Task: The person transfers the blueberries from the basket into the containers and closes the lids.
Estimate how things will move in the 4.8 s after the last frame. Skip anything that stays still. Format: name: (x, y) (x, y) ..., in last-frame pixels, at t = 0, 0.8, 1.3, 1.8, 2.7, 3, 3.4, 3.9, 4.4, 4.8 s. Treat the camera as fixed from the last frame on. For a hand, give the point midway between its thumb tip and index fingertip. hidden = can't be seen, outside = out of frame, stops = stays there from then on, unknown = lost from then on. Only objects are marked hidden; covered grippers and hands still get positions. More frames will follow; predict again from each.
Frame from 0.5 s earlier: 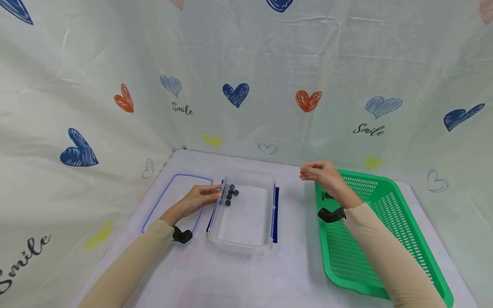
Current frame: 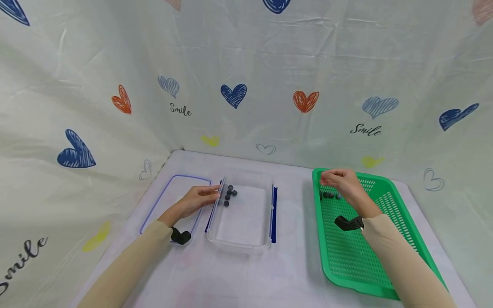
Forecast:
dark blueberry: (321, 197) (321, 197) (321, 197) hidden hidden hidden (322, 197) (326, 192) (332, 185) (331, 180)
right hand: (321, 175) (327, 189) (324, 196) (322, 199) (320, 199) (320, 198) (323, 194) (329, 189) (333, 184) (333, 179)

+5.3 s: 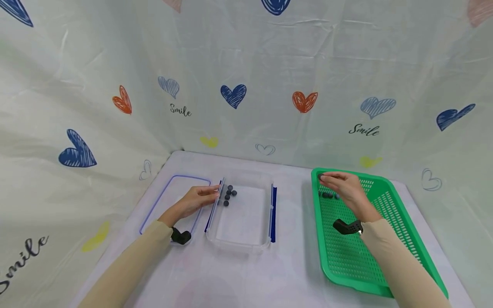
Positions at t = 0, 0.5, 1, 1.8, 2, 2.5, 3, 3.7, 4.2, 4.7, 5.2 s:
dark blueberry: (320, 176) (309, 173) (297, 168) (278, 165) (274, 165) (261, 168) (246, 174) (235, 185) (232, 192) (228, 199) (227, 206)
right hand: (322, 176) (310, 173) (299, 168) (280, 165) (275, 165) (260, 168) (246, 174) (234, 185) (230, 191) (226, 200) (225, 207)

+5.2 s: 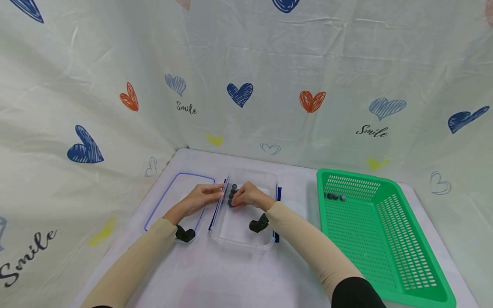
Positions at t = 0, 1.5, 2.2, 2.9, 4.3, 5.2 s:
dark blueberry: (232, 204) (229, 219) stops
right hand: (229, 205) (235, 192) (253, 178) (274, 171) (325, 175) (340, 186)

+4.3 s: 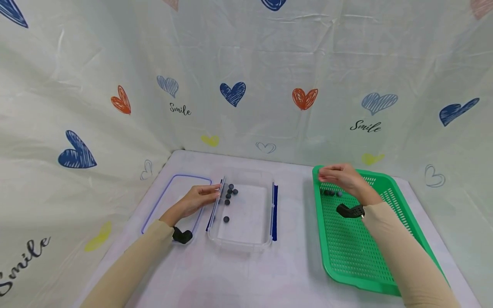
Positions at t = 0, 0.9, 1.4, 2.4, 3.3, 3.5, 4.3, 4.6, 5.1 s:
dusty blue blueberry: (339, 193) (339, 193) (339, 193) (338, 193) (340, 194) (341, 193) (342, 188) (341, 183) (338, 177)
right hand: (320, 172) (336, 182) (340, 188) (338, 194) (341, 194) (342, 193) (343, 186) (341, 182) (340, 174)

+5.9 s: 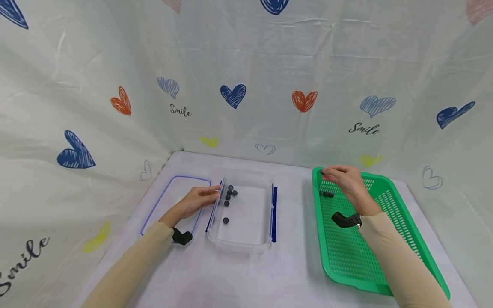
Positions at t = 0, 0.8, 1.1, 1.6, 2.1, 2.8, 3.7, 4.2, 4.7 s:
dusty blue blueberry: (323, 172) (300, 171) (291, 173) (277, 177) (263, 184) (249, 191) (230, 210) stops
right hand: (322, 170) (301, 170) (291, 172) (276, 176) (260, 183) (247, 189) (241, 194) (243, 191) (253, 181)

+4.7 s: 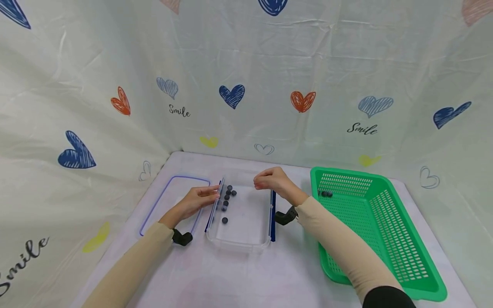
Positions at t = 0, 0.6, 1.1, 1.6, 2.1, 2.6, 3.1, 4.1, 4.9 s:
right hand: (252, 181) (273, 172) (292, 170) (311, 170) (323, 175) (329, 181) (332, 188) (330, 194) (334, 192)

